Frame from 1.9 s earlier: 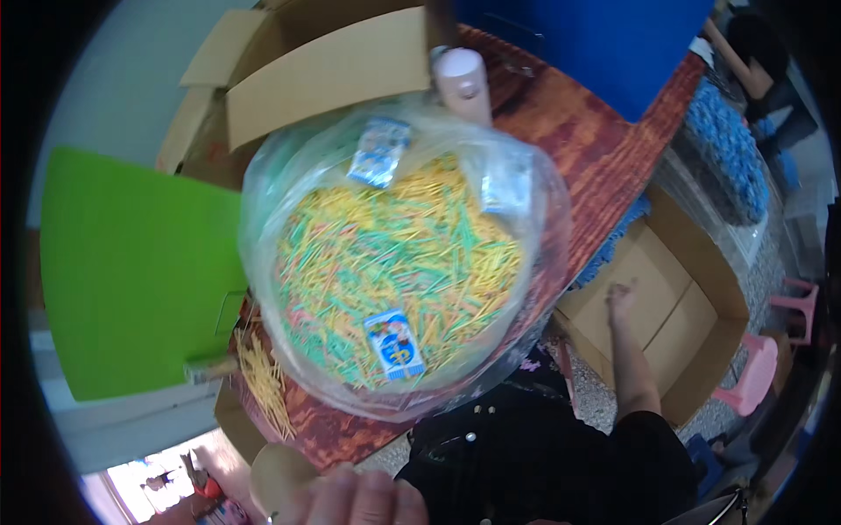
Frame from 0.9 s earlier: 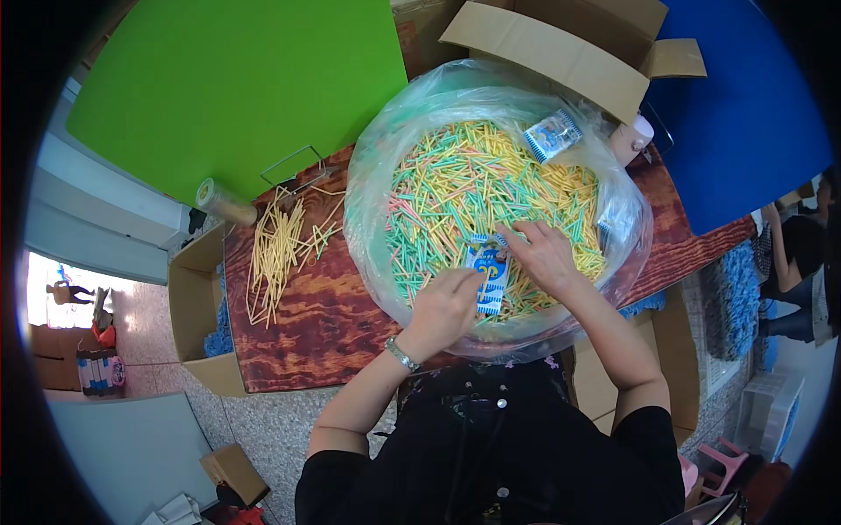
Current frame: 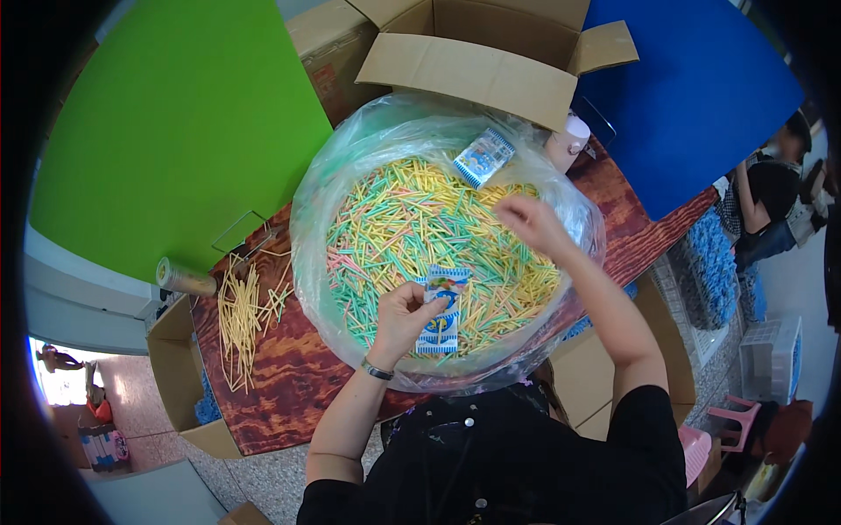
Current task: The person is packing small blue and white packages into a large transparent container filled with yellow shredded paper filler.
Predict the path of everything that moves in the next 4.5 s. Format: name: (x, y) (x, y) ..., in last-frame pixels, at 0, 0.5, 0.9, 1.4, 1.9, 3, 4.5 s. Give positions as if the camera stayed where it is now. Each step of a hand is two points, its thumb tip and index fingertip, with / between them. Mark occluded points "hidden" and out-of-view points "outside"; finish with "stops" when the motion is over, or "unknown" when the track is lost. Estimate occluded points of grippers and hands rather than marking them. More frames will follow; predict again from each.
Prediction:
blue and white packet: (444, 294) (455, 292) (452, 290) (446, 288) (466, 263) (422, 267) (374, 183)
bunch of yellow straws: hidden hidden (530, 200) (521, 201) (483, 232) (456, 248) hidden
left hand: (445, 303)/(435, 307) (453, 305)/(446, 305) (450, 304)/(442, 305) (445, 300)/(440, 297) (466, 271)/(469, 260) (425, 269)/(416, 268) (370, 192)/(365, 201)
right hand: (501, 224)/(496, 215) (531, 208)/(530, 198) (530, 208)/(530, 199) (516, 203)/(516, 201) (474, 230)/(467, 224) (465, 260)/(488, 251) (444, 266)/(440, 249)

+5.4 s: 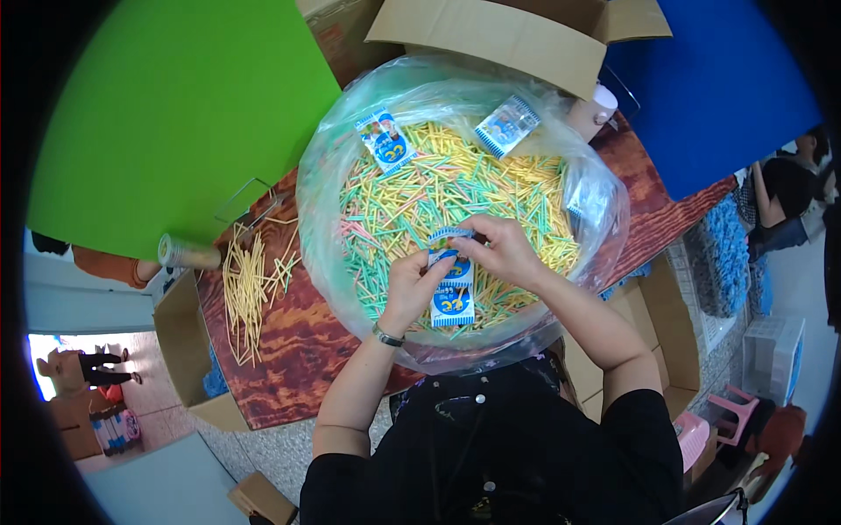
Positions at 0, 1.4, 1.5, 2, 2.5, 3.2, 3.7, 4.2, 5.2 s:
blue and white packet: (452, 257) (464, 216) (479, 191) (483, 199) (484, 236) (462, 239) (444, 234) (437, 229) (384, 173)
bunch of yellow straws: hidden (515, 188) (519, 234) (495, 246) (500, 193) (513, 181) (474, 221) (450, 213) hidden
left hand: (447, 261)/(449, 259) (465, 214)/(469, 203) (475, 190)/(481, 181) (477, 190)/(485, 187) (480, 232)/(490, 224) (465, 234)/(465, 231) (449, 238)/(436, 237) (456, 239)/(440, 223) (388, 182)/(383, 172)
right hand: (457, 246)/(458, 240) (523, 197)/(527, 197) (507, 218)/(499, 225) (479, 235)/(479, 238) (492, 193)/(485, 179) (504, 187)/(502, 194) (485, 234)/(501, 220) (473, 234)/(459, 196) (508, 124)/(483, 105)

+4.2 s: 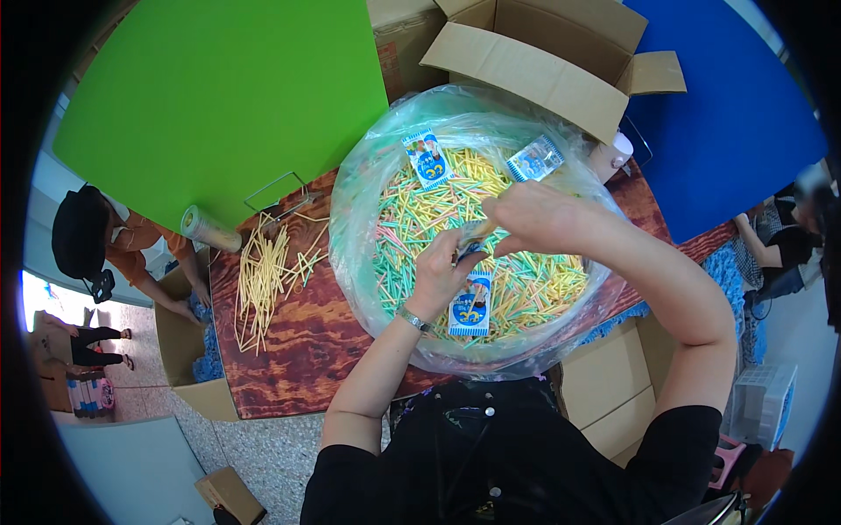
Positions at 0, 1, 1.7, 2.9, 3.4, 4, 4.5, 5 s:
blue and white packet: (470, 240) (418, 189) (436, 173) stops
blue and white packet: (470, 304) (470, 304) (470, 304) (472, 281) (478, 276) (476, 279) (478, 266) (514, 192)
stack of blue and white packets: (536, 160) (530, 153) (531, 124) stops
bunch of yellow straws: hidden hidden hidden hidden hidden (536, 182) (538, 181) (535, 242)
left hand: (482, 254)/(470, 237) (421, 197)/(418, 188) (433, 188)/(422, 176) (459, 284)/(458, 269) (478, 281)/(464, 283) (477, 280)/(461, 280) (476, 264)/(467, 264) (510, 192)/(516, 191)
right hand: (502, 249)/(493, 214) (535, 161)/(514, 140) (523, 176)/(513, 153) (495, 274)/(489, 263) (496, 266)/(495, 254) (536, 210)/(540, 197) (538, 196)/(541, 193) (526, 231)/(517, 234)

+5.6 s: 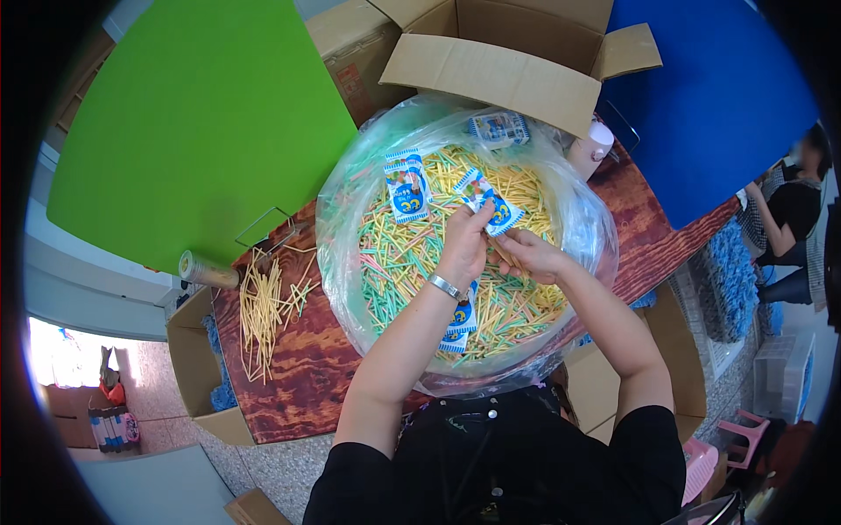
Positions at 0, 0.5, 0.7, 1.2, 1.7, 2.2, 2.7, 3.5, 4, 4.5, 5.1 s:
blue and white packet: (488, 202) (472, 217) (460, 215) (503, 267) (481, 268) (497, 271) (496, 254) (462, 264) (443, 251) (412, 203) (401, 194)
blue and white packet: (461, 311) (461, 311) (461, 311) (461, 311) (461, 311) (461, 311) (461, 311) (461, 311) (461, 311) (461, 311) (451, 297)
bunch of yellow straws: (507, 253) (504, 263) (508, 257) (493, 225) (506, 225) (502, 232) (494, 241) (480, 258) hidden hidden hidden
left hand: (487, 201)/(492, 199) (471, 217)/(474, 207) (459, 213)/(463, 204) (507, 279)/(511, 275) (482, 273)/(489, 267) (492, 280)/(495, 274) (489, 261)/(493, 248) (450, 272)/(446, 264) (460, 272)/(436, 234) (409, 233)/(392, 209) (421, 237)/(415, 219)
right hand: (493, 240)/(488, 245) (495, 247)/(490, 258) (493, 250)/(487, 256) (490, 223)/(478, 225) (501, 231)/(494, 236) (493, 237)/(489, 237) (501, 253)/(495, 256) (498, 266)/(508, 256) (470, 246)/(460, 213) (420, 188)/(429, 181) (462, 285)/(469, 264)

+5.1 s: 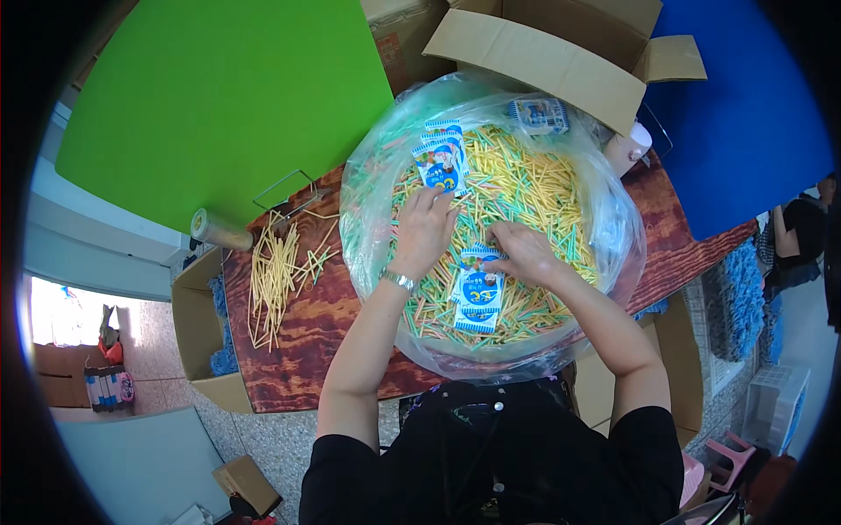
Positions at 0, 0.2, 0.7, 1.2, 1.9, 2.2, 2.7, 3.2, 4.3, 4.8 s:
blue and white packet: (480, 278) (482, 273) (494, 270) (490, 268) (492, 266) (488, 255) (523, 207) (495, 211) (487, 243) (493, 246)
bunch of yellow straws: hidden hidden hidden hidden (552, 178) (557, 179) (536, 263) (541, 243) (516, 228) (512, 230)
left hand: (453, 213)/(449, 195) (465, 248)/(460, 232) (478, 277)/(476, 275) (486, 277)/(476, 276) (490, 272)/(468, 275) (483, 261)/(474, 257) (514, 207)/(524, 199) (493, 211)/(497, 202) (480, 244)/(474, 242) (494, 247)/(488, 239)
right hand: (489, 268)/(498, 247) (496, 258)/(500, 243) (495, 263)/(496, 252) (504, 256)/(501, 247) (544, 207)/(551, 189) (551, 197)/(555, 189) (524, 244)/(517, 255) (530, 232)/(529, 246) (529, 245)/(545, 234) (528, 255)/(536, 228)

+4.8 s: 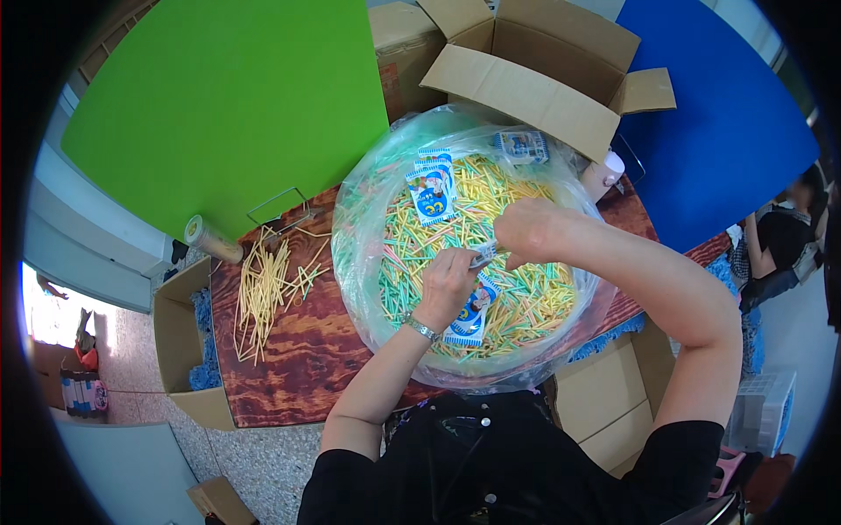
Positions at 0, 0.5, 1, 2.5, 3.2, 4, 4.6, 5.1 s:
blue and white packet: (482, 257) (481, 252) (494, 260) (494, 265) (480, 249) (449, 225) (434, 188) (439, 194)
left hand: (479, 264)/(475, 257) (485, 262)/(472, 258) (494, 274)/(483, 266) (497, 274)/(488, 265) (484, 262)/(476, 252) (437, 235)/(434, 231) (433, 223)/(439, 204) (466, 295)/(462, 287)
right hand: (511, 270)/(518, 246) (511, 198)/(504, 197) (538, 176)/(518, 189) (520, 213)/(513, 209) (510, 234)/(499, 198) (468, 222)/(460, 197) (479, 271)/(491, 264) (486, 282)/(492, 271)

